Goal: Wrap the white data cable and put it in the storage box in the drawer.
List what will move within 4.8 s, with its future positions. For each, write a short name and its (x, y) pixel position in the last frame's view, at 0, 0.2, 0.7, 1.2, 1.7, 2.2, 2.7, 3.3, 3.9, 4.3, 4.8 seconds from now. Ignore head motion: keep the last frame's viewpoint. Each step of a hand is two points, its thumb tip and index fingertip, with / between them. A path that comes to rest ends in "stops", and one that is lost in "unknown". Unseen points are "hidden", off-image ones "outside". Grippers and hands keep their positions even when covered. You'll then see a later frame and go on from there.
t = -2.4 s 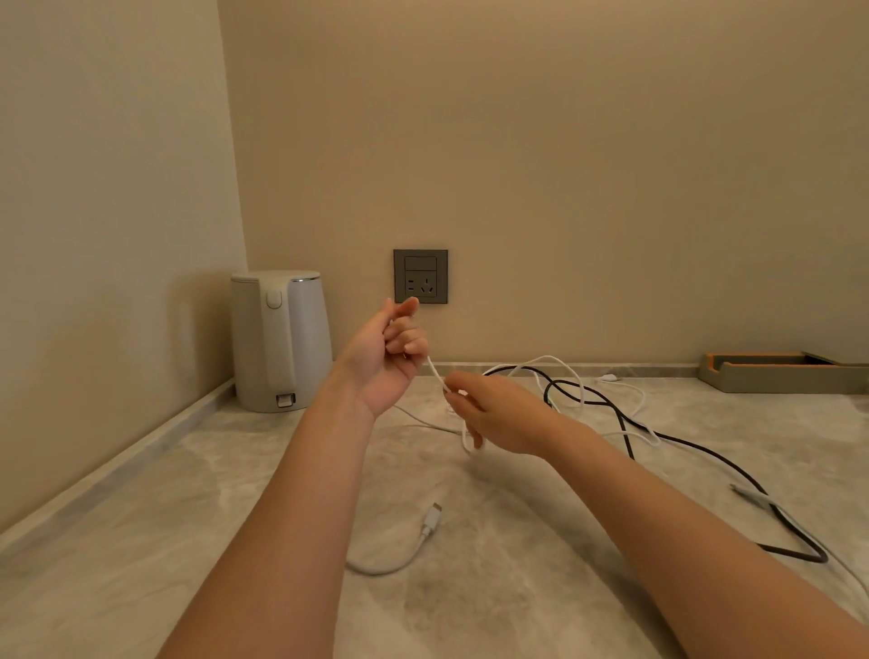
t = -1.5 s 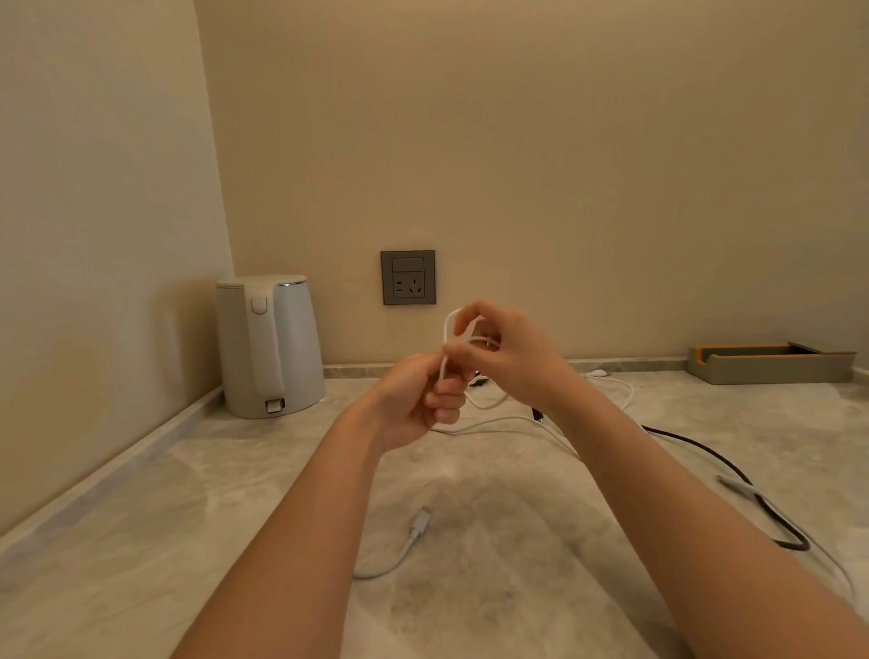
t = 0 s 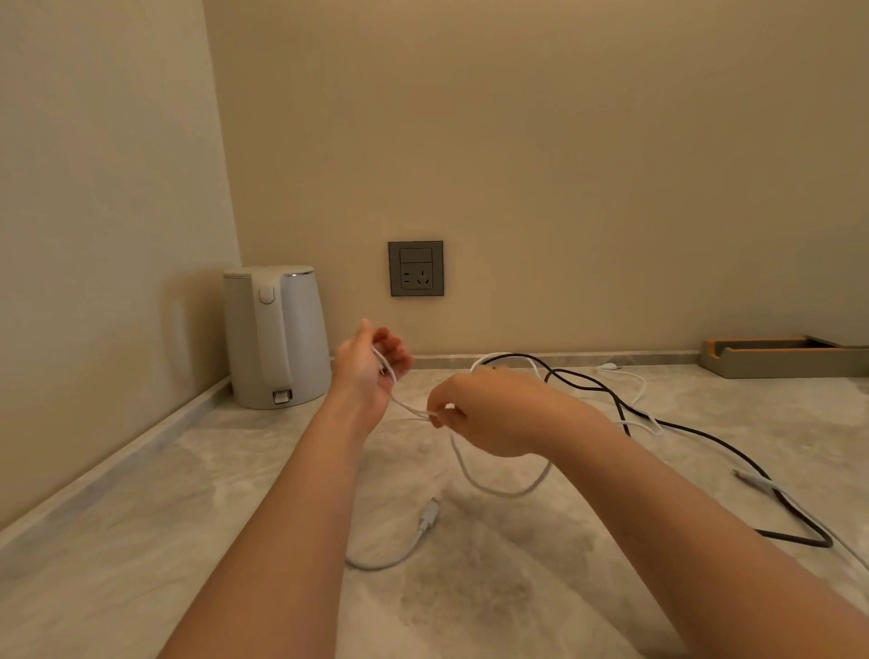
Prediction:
white data cable: (411, 408) (430, 387) (461, 380) (465, 362) (465, 349) (452, 342) (403, 384) (432, 353) (429, 370) (447, 389) (443, 370)
left hand: (366, 320)/(391, 333) (420, 333)/(440, 361) (477, 331)/(471, 397) (454, 349)/(446, 378) (458, 351)/(451, 384) (431, 332)/(430, 364) (375, 322)/(390, 327) (341, 311)/(377, 319) (388, 326)/(415, 348) (459, 335)/(476, 400) (441, 324)/(438, 352)
right hand: (441, 403)/(428, 418) (442, 353)/(448, 371) (458, 354)/(502, 345) (495, 327)/(485, 370) (513, 319)/(509, 324) (503, 345)/(510, 376) (420, 424)/(428, 425) (438, 389)/(431, 373) (445, 354)/(428, 337) (456, 346)/(456, 339) (463, 343)/(441, 372)

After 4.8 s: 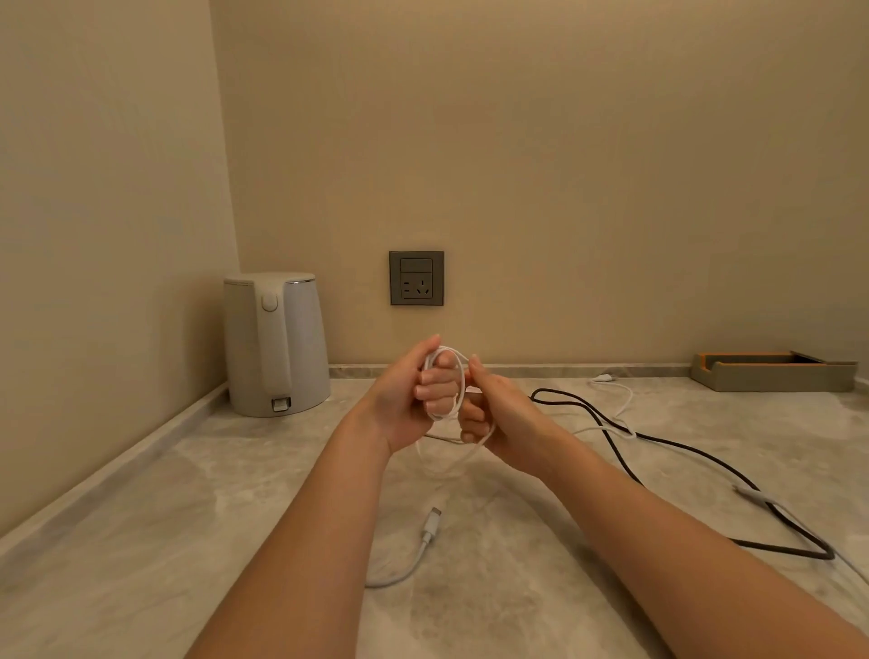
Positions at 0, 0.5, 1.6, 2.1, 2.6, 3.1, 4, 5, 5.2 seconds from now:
white data cable: (448, 380) (412, 372) (453, 416) (449, 441) (426, 375) (407, 379) (439, 401) (447, 377) (437, 374)
left hand: (446, 335)/(445, 363) (388, 327)/(399, 338) (455, 340)/(493, 411) (499, 385)/(491, 410) (415, 334)/(419, 349) (394, 336)/(401, 348) (447, 350)/(474, 382) (435, 325)/(459, 343) (420, 325)/(444, 338)
right hand: (467, 354)/(445, 383) (472, 387)/(485, 423) (467, 392)/(457, 355) (475, 362)/(457, 374) (451, 382)/(463, 417) (444, 421)/(453, 442) (438, 378)/(444, 397) (447, 383)/(440, 416) (449, 436)/(450, 443)

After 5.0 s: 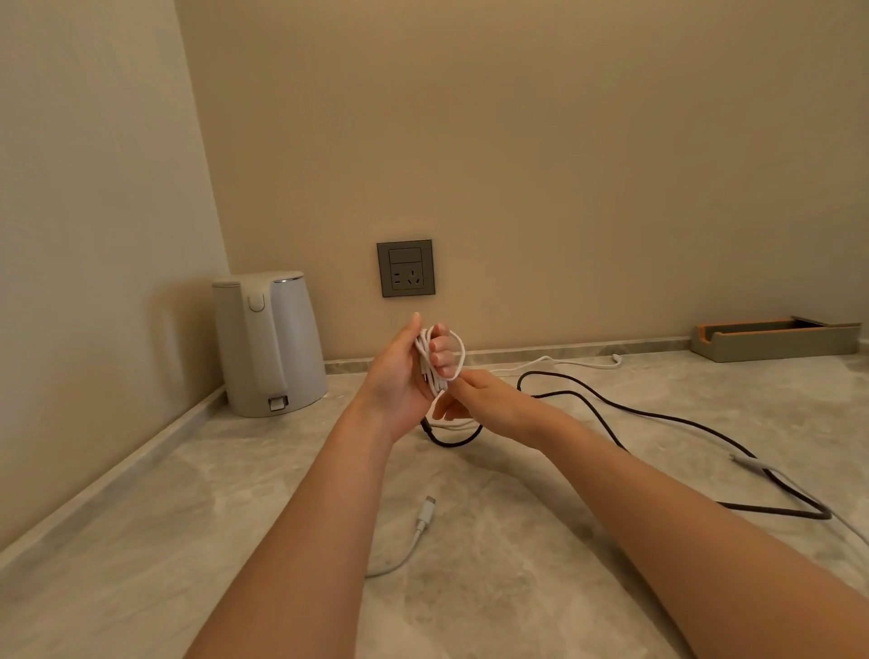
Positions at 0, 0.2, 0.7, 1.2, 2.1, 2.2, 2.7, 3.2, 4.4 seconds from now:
white data cable: (436, 364) (427, 362) (395, 370) (436, 386) (394, 364) (393, 367) (401, 358) (382, 361) (433, 381)
black cable: (608, 404) (608, 404) (608, 404) (608, 404) (642, 393) (642, 392) (626, 403) stops
light gray cable: (407, 554) (407, 554) (407, 554) (490, 427) (499, 442) (498, 442) (482, 444) stops
left hand: (420, 313)/(445, 330) (407, 314)/(430, 326) (366, 324)/(395, 337) (438, 338)/(456, 379) (383, 335)/(386, 355) (380, 336)/(383, 356) (397, 331)/(399, 356) (362, 321)/(360, 338) (465, 373)/(446, 398)
right hand: (437, 371)/(431, 404) (442, 423)/(444, 430) (431, 394)/(443, 416) (446, 361)/(460, 340) (546, 394)/(538, 365) (550, 395)/(539, 366) (487, 311)/(480, 316) (468, 368)/(470, 388) (457, 349)/(473, 357)

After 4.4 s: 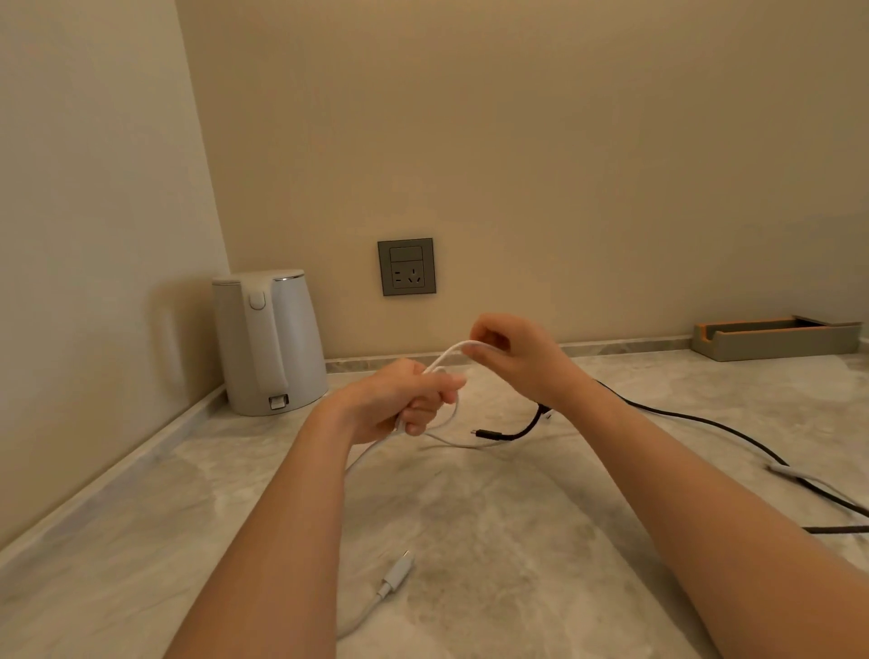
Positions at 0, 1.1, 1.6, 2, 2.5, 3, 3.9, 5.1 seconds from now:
white data cable: (434, 380) (392, 354) (414, 357) (420, 341) (435, 343) (457, 320) (381, 336) (443, 346)
left hand: (468, 372)/(449, 397) (381, 310)/(392, 342) (413, 306)/(416, 347) (405, 276)/(402, 329) (407, 271)/(418, 327) (426, 279)/(455, 319) (335, 302)/(367, 338) (434, 296)/(449, 343)
right hand: (459, 348)/(475, 356) (464, 355)/(465, 329) (446, 322)/(439, 303) (420, 305)/(404, 332) (427, 301)/(441, 343) (464, 286)/(471, 335) (395, 377)/(432, 397) (440, 325)/(429, 356)

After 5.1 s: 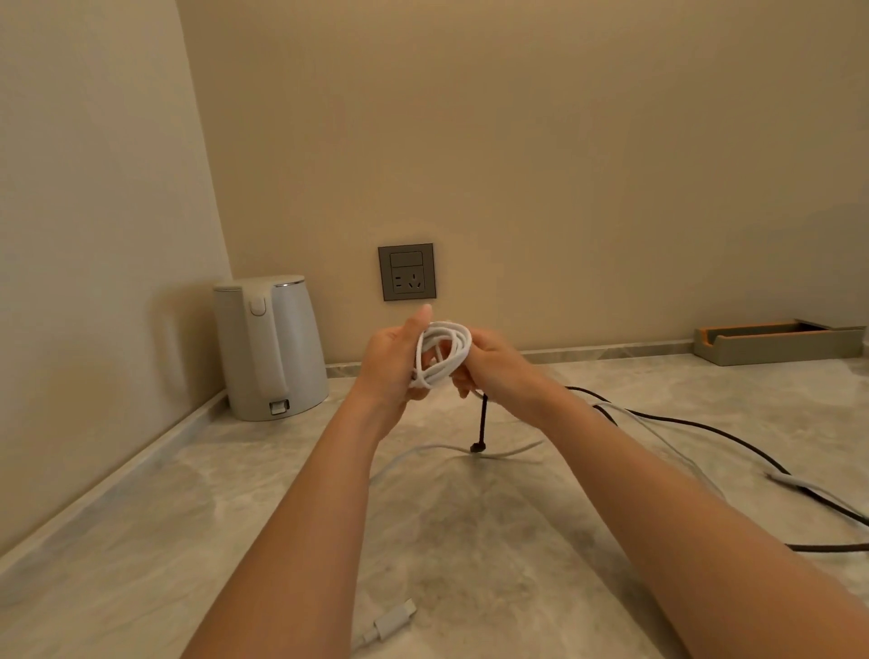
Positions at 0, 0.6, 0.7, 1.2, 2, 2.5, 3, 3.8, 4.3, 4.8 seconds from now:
white data cable: (441, 352) (388, 340) (386, 344) (437, 353) (451, 383) (458, 370) (441, 357) (444, 349) (445, 342) (448, 349)
left hand: (432, 302)/(447, 349) (355, 320)/(382, 344) (343, 324)/(374, 349) (406, 305)/(420, 363) (423, 335)/(444, 385) (434, 329)/(473, 367) (404, 326)/(447, 349) (409, 313)/(456, 336) (406, 310)/(451, 334) (411, 319)/(447, 347)
right hand: (439, 330)/(427, 362) (410, 394)/(424, 412) (394, 389)/(403, 400) (428, 358)/(445, 321) (463, 358)/(474, 380) (457, 337)/(468, 371) (445, 352)/(457, 354) (453, 337)/(451, 350) (446, 329)/(450, 307) (452, 336)/(455, 315)

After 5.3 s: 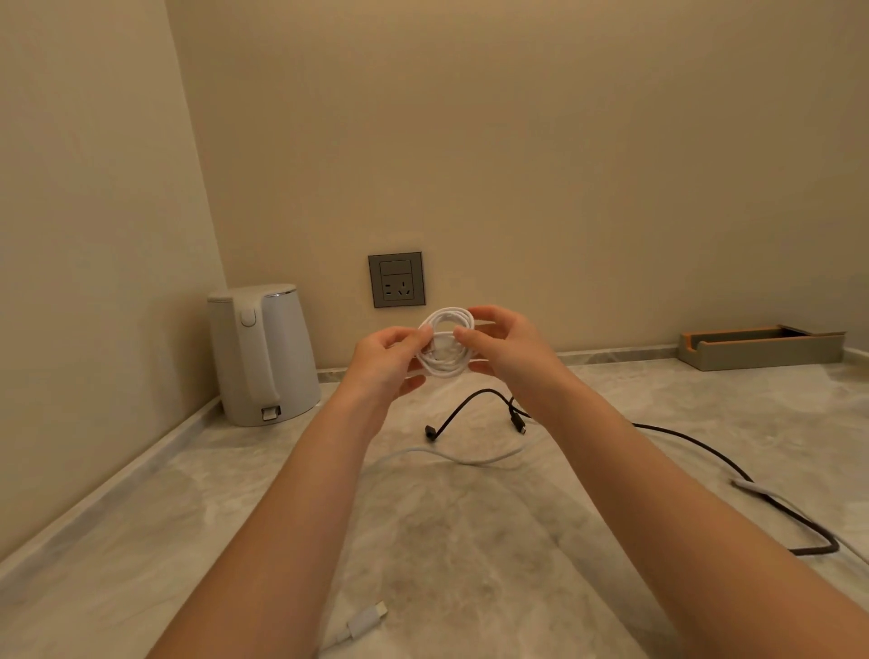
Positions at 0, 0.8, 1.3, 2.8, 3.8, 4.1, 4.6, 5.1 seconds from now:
black cable: (645, 427) (645, 427) (645, 427) (645, 427) (645, 427) (645, 427) (645, 427) (571, 414)
left hand: (432, 328)/(435, 339) (646, 566)/(620, 542) outside outside outside (613, 581)/(579, 570) (422, 463)/(401, 420) (410, 426)/(398, 395)
right hand: (451, 332)/(453, 316) (682, 570)/(638, 504) outside outside outside (593, 514)/(578, 508) (440, 459)/(432, 430) (446, 404)/(446, 413)

